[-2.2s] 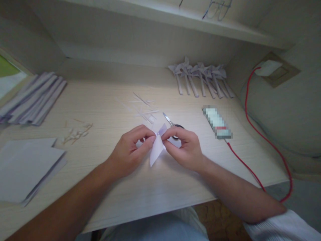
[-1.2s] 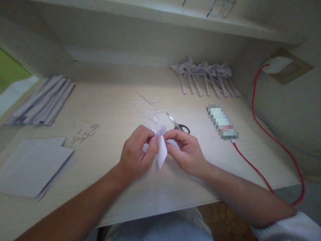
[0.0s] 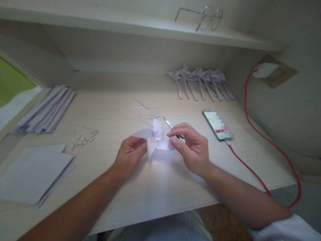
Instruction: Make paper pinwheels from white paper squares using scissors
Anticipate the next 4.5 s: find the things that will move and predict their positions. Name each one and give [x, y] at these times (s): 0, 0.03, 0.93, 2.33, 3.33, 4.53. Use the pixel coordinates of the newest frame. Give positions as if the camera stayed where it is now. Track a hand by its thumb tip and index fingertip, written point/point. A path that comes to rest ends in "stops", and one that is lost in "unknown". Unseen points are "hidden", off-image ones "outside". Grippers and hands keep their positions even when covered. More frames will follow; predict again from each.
white paper pinwheel head: [157, 139] [157, 139] [157, 147] [160, 148] [160, 146] [157, 147]
left hand: [155, 143]/[157, 140] [156, 144]/[158, 140] [156, 146]/[157, 150] [156, 146]/[154, 153] [150, 144]/[149, 149] [52, 102]/[40, 96]
right hand: [171, 138]/[168, 138] [171, 139]/[168, 139] [163, 145]/[160, 147] [160, 145]/[159, 149] [161, 140]/[158, 141] [160, 145]/[159, 147]

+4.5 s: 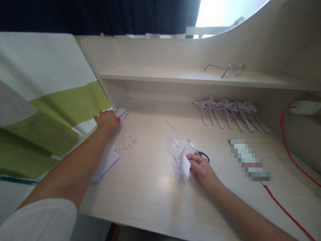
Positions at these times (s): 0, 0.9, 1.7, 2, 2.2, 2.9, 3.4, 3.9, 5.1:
white paper pinwheel head: [182, 163] [186, 157] [196, 151] [196, 151] [198, 151] [199, 152] [192, 160] [187, 170] [188, 177]
rolled white paper stick: hidden [164, 129] [178, 148] [179, 151] [179, 151] [180, 151] [179, 154] [182, 165] [180, 170]
left hand: [118, 117]/[114, 113] [164, 137]/[164, 137] [176, 152]/[176, 157] [177, 157]/[180, 152] [177, 158]/[181, 148] [174, 159]/[181, 148] [174, 161]/[183, 150] [178, 167]/[184, 162] [178, 172]/[181, 168]
right hand: [184, 161]/[183, 163] [190, 157]/[188, 157] [199, 151]/[196, 152] [198, 151]/[196, 152] [200, 150]/[197, 151] [200, 151]/[196, 153] [197, 159]/[197, 161] [194, 170]/[193, 169] [193, 175]/[193, 175]

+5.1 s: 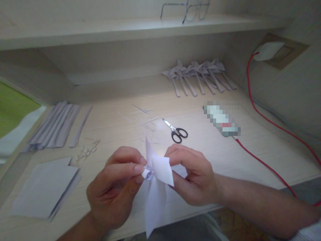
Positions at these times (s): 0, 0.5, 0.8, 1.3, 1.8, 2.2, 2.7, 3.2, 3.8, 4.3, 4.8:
white paper pinwheel head: [157, 177] [157, 178] [164, 165] [123, 105] [122, 98] [187, 59] [189, 62] [187, 65] stops
rolled white paper stick: [146, 173] [149, 172] [144, 155] [137, 149] [147, 136] [193, 86] [194, 78] [193, 82] stops
left hand: [144, 175]/[144, 172] [145, 173]/[147, 171] [141, 162]/[144, 148] [136, 142]/[142, 143] [142, 141]/[146, 139] [144, 139]/[147, 139] [142, 137]/[146, 139] [141, 137]/[145, 137] [92, 161]/[91, 159] [60, 197]/[53, 194] unknown
right hand: [164, 172]/[161, 176] [163, 173]/[161, 182] [166, 161]/[167, 166] [153, 150]/[155, 151] [155, 158]/[168, 164] [190, 102]/[191, 101] [192, 89]/[195, 87] [195, 85]/[198, 82] [152, 160]/[158, 162] [147, 172]/[141, 163] [147, 166]/[142, 161]

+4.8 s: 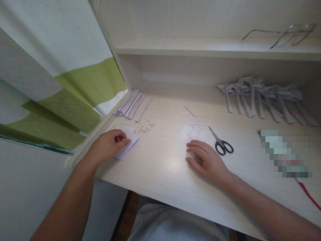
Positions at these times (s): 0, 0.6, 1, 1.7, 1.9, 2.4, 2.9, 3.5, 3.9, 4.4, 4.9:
white paper square: hidden hidden hidden hidden hidden hidden [124, 139] [120, 136] [180, 150] [202, 143] [208, 157]
white paper square: hidden hidden hidden hidden hidden hidden hidden [121, 139] [181, 152] [202, 145] [206, 157]
right hand: [189, 158]/[187, 152] [189, 158]/[187, 152] [189, 160]/[187, 154] [190, 160]/[187, 155] [190, 160]/[187, 155] [190, 160]/[187, 155] [189, 160]/[187, 155] [189, 160]/[187, 155] [196, 160]/[195, 163] [219, 146]/[217, 152] [216, 149]/[221, 153]

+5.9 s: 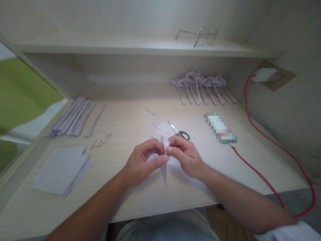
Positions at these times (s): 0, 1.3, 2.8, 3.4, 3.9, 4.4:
white paper square: [165, 157] [160, 154] [163, 181] stops
white paper square: [162, 157] [68, 166] stops
left hand: [169, 157]/[164, 157] [72, 154]/[65, 149] [155, 193]/[155, 197] [156, 191]/[153, 192] [155, 187]/[153, 194] [155, 187]/[152, 194]
right hand: [166, 148]/[170, 153] [175, 140]/[178, 142] [167, 176]/[166, 177] [166, 172]/[169, 173] stops

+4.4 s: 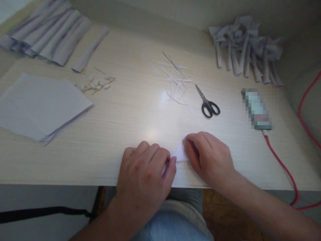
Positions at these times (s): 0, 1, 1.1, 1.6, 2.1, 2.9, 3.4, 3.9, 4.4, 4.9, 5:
white paper square: [179, 153] [177, 155] [178, 152] [179, 149] [184, 150] [189, 147] [192, 148] [198, 154] [200, 197] [195, 131] [195, 123]
left hand: [171, 158]/[166, 165] [169, 160]/[172, 154] [171, 158]/[177, 148] [170, 160]/[180, 152] [168, 165]/[185, 158] [171, 162]/[183, 157] [174, 171]/[185, 162] [187, 192]/[192, 175] [185, 194]/[189, 195] [205, 125]/[194, 127] [207, 117]/[195, 121]
right hand: [187, 143]/[186, 145] [187, 142]/[187, 146] [187, 142]/[187, 146] [187, 142]/[188, 145] [187, 140]/[189, 142] [173, 198]/[180, 160] [184, 188]/[197, 149] [199, 178]/[212, 147] [220, 189]/[212, 179] [211, 116]/[209, 127] [212, 106]/[208, 120]

